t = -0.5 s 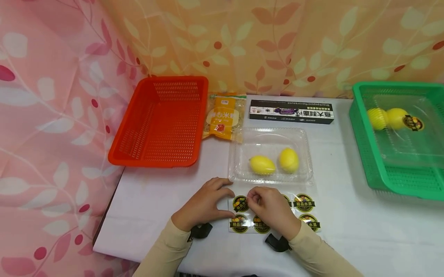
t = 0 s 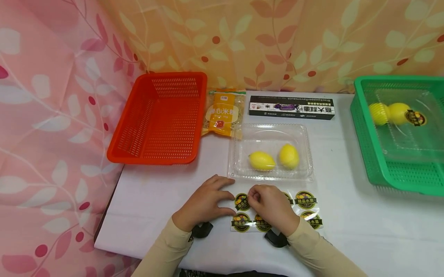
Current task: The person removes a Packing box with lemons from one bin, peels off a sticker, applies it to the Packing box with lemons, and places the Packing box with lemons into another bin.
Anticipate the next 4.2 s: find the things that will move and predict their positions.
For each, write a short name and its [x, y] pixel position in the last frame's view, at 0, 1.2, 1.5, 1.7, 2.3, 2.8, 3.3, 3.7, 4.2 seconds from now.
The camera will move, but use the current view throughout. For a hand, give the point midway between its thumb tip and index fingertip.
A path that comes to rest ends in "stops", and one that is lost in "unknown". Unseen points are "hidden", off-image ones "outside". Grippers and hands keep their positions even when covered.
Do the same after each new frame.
round black and gold sticker: [242, 202] [260, 175] [270, 152] [272, 145] [272, 141] [271, 140] [271, 145] stops
left hand: [234, 209] [234, 208] [234, 207] [235, 202] [261, 142] [261, 141] [260, 147] stops
right hand: [250, 200] [272, 178] [281, 156] [284, 148] [283, 142] [281, 142] [282, 147] stops

